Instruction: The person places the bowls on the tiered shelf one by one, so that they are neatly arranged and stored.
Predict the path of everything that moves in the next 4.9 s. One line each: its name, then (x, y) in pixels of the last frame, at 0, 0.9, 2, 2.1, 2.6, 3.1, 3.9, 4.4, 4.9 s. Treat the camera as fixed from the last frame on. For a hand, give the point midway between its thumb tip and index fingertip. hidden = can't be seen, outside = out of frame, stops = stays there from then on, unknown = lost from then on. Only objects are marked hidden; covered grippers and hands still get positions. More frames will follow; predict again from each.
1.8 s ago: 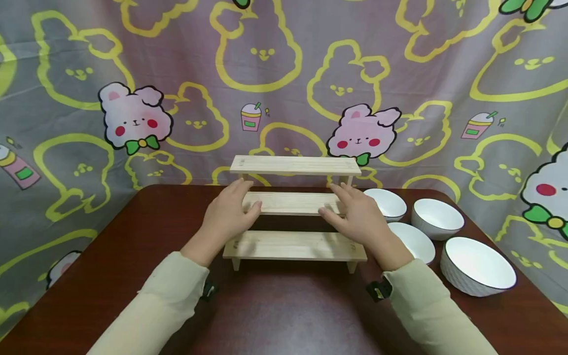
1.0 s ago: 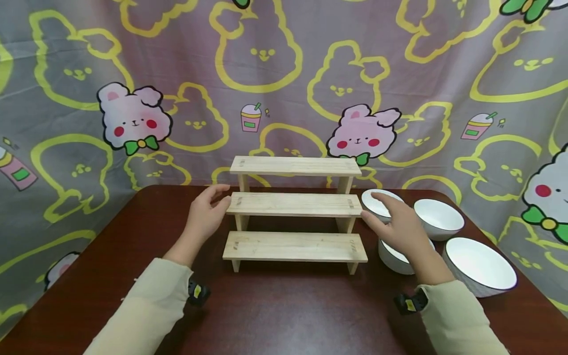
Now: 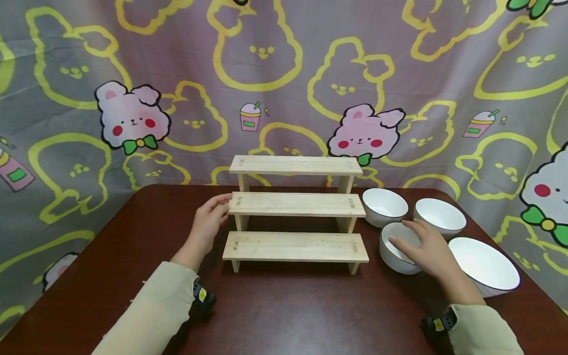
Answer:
white bowl with dark rim: (403, 248) (402, 246) (406, 249) (407, 248) (410, 241) (409, 224) (386, 195) (355, 176) (324, 164)
right hand: (398, 230) (393, 239) (401, 238) (401, 237) (404, 228) (403, 212) (380, 181) (349, 164) (317, 151)

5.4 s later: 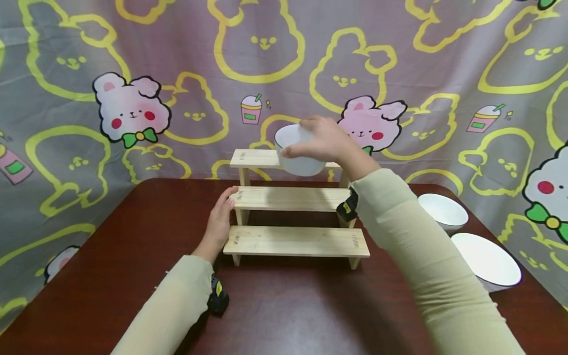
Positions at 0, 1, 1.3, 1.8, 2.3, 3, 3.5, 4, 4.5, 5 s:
white bowl with dark rim: (301, 150) (278, 149) (276, 145) stops
right hand: (292, 136) (264, 143) (263, 141) (261, 137) (266, 124) (301, 97) (342, 90) (378, 101) (397, 125) (393, 153)

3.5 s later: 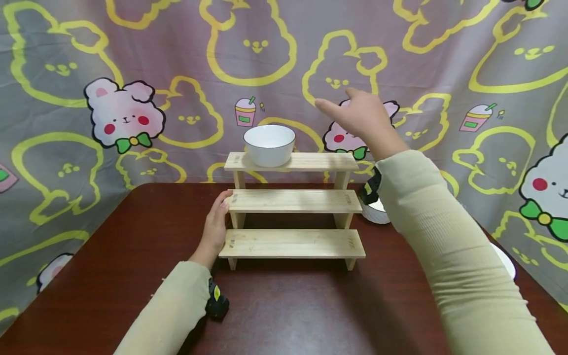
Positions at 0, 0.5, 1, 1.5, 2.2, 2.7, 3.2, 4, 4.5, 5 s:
white bowl with dark rim: (378, 208) (378, 208) (378, 208) (378, 208) (378, 208) (378, 203) (378, 203) (378, 204) (382, 195) (386, 183)
right hand: (333, 91) (369, 102) (389, 125) (386, 153) (382, 183) (377, 193) (381, 196) (382, 199) (385, 190) (388, 178)

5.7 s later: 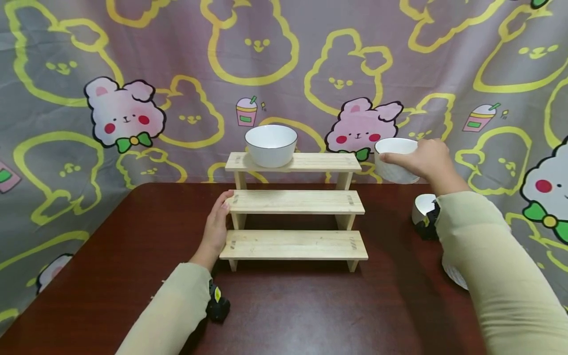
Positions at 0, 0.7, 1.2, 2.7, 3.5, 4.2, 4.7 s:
white bowl with dark rim: (398, 161) (384, 142) (362, 136) (334, 147) (327, 148) (324, 147) (322, 146)
right hand: (400, 157) (387, 137) (363, 132) (334, 144) (326, 141) (323, 132) (319, 134)

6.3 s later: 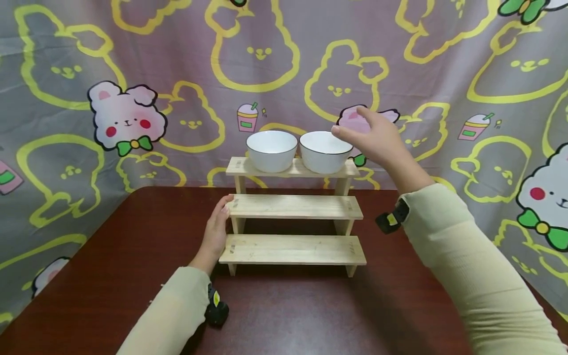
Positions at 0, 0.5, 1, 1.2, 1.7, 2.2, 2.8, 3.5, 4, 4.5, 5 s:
white textured bowl with dark rim: (483, 262) (483, 262) (483, 262) (483, 262) (483, 262) (483, 262) (483, 262) (464, 263) (465, 262) (470, 262) (468, 248)
right hand: (346, 116) (377, 120) (423, 145) (437, 160) (465, 200) (480, 228) (483, 247) (475, 260) (474, 259) (480, 259) (479, 243)

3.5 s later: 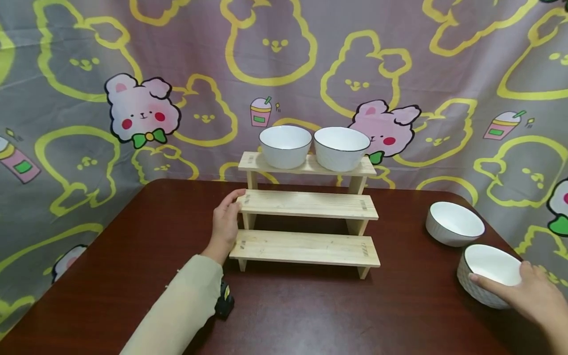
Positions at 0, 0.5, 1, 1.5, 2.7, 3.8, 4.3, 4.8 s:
white textured bowl with dark rim: (492, 276) (493, 273) (498, 274) (496, 259) (445, 217) (359, 204) (326, 201) (302, 203)
right hand: (502, 272) (500, 271) (508, 271) (507, 254) (451, 208) (358, 196) (327, 194) (301, 195)

